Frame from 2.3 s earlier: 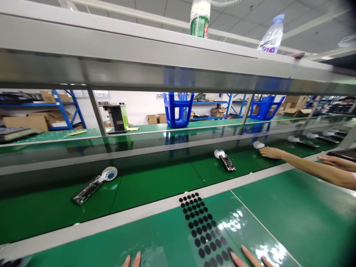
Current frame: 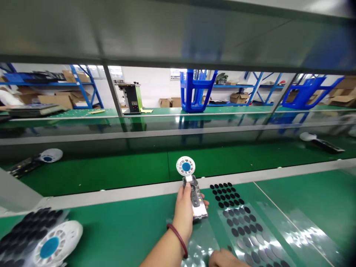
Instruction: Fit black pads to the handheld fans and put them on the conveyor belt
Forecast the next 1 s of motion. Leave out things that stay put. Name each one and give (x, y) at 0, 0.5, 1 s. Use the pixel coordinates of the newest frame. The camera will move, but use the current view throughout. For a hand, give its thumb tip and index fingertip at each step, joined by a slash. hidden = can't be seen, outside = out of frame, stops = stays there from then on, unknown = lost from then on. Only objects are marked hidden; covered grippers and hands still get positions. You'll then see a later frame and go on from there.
handheld fan with white head and black body: (193, 189) (200, 192) (196, 193)
left hand: (189, 183)/(193, 188) (197, 186)/(197, 189) (189, 187)/(196, 192)

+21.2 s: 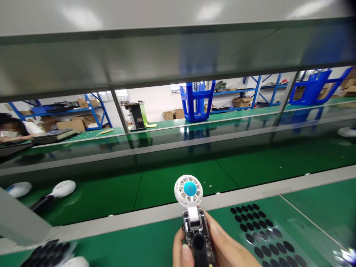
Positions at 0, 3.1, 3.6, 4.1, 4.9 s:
handheld fan with white head and black body: (195, 226) (211, 170) stops
handheld fan with white head and black body: (49, 199) (130, 173) (213, 265) (217, 263) (216, 253)

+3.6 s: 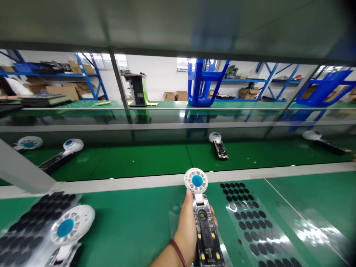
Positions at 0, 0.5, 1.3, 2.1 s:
handheld fan with white head and black body: (203, 219) (206, 218) (205, 212) (205, 208)
round black pad: hidden (222, 240) (222, 238) (207, 225)
left hand: (188, 189)/(211, 212) (192, 194)/(208, 206) (191, 195)/(205, 199) (194, 195)/(203, 193)

